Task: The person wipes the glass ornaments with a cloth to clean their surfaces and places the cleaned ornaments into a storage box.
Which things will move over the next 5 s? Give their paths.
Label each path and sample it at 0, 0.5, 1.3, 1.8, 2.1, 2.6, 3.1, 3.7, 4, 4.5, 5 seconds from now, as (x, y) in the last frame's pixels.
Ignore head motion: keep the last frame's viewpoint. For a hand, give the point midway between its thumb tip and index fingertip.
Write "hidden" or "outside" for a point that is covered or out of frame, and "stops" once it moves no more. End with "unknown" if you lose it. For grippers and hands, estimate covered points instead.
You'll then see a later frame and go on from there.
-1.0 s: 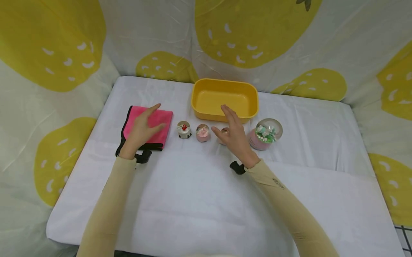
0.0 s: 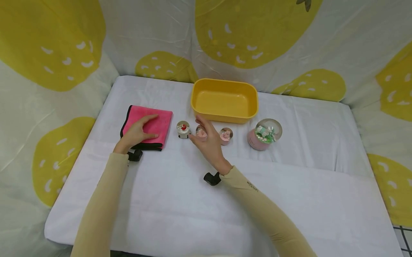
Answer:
pink cloth with black trim: (147, 127) (147, 127) (147, 127) (147, 127) (147, 127) (148, 128) (151, 131) (171, 129) (185, 129) (205, 134) (212, 136)
small white snow globe with red figure: (183, 130) (183, 130) (183, 130) (183, 129) (183, 130) (182, 132) (179, 130) (201, 125) (209, 125) (223, 130) (228, 132)
left hand: (162, 125) (163, 127) (163, 128) (164, 128) (165, 128) (165, 131) (161, 127) (175, 120) (188, 120) (215, 127) (227, 127)
right hand: (197, 126) (187, 127) (185, 126) (186, 128) (186, 130) (185, 132) (183, 131) (203, 125) (211, 125) (225, 131) (233, 134)

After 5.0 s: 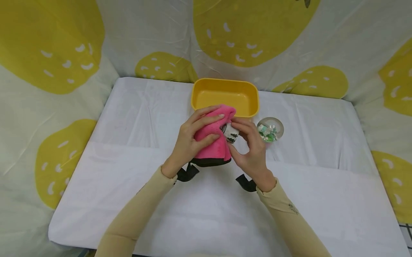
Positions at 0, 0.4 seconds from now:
left hand: (227, 127) (233, 138)
right hand: (233, 133) (240, 139)

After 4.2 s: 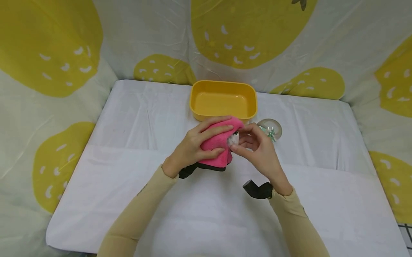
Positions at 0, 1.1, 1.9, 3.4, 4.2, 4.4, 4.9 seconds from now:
pink cloth with black trim: (218, 143) (219, 144) (207, 136) (213, 142) (214, 145) (213, 144) (213, 142)
left hand: (233, 140) (236, 144) (220, 131) (227, 135) (230, 142) (229, 140) (230, 137)

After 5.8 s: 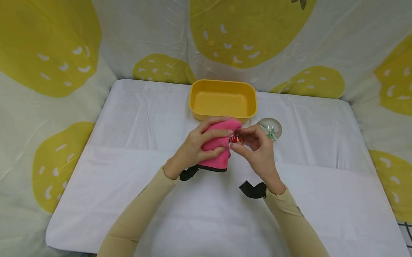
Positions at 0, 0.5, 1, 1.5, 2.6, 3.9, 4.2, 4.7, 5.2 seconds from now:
pink cloth with black trim: (216, 143) (214, 143) (214, 144) (216, 144) (211, 143) (213, 139) (213, 138) (201, 132) (194, 134)
small white snow globe with red figure: (234, 140) (232, 138) (233, 139) (233, 141) (231, 139) (233, 133) (233, 132) (235, 128) (234, 117)
left hand: (233, 142) (230, 139) (232, 140) (232, 140) (228, 137) (229, 137) (224, 134) (214, 130) (205, 130)
right hand: (240, 138) (238, 139) (238, 138) (238, 135) (236, 140) (238, 131) (238, 128) (245, 122) (242, 110)

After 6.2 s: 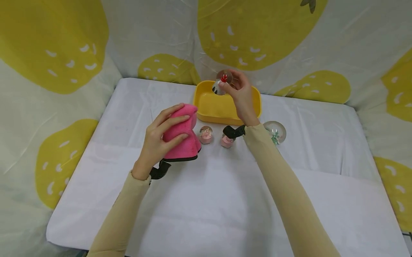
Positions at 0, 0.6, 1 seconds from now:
small white snow globe with red figure: (222, 81) (214, 81) (210, 84)
right hand: (228, 76) (219, 75) (214, 79)

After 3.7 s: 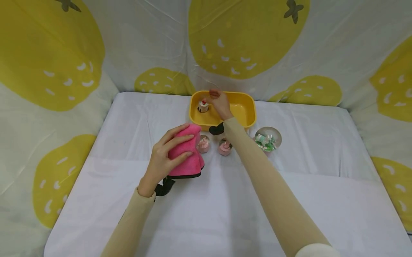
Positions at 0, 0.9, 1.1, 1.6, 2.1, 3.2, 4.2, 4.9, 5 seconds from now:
small pink snow globe: (203, 144) (203, 144) (203, 144) (203, 144) (203, 144) (203, 144) (208, 146) (217, 144) (218, 144)
left hand: (196, 146) (191, 143) (191, 143) (191, 142) (193, 143) (194, 144) (195, 143) (204, 144) (205, 145)
right hand: (211, 94) (219, 99) (219, 108) (214, 129) (208, 139) (206, 144) (211, 145) (223, 144) (224, 144)

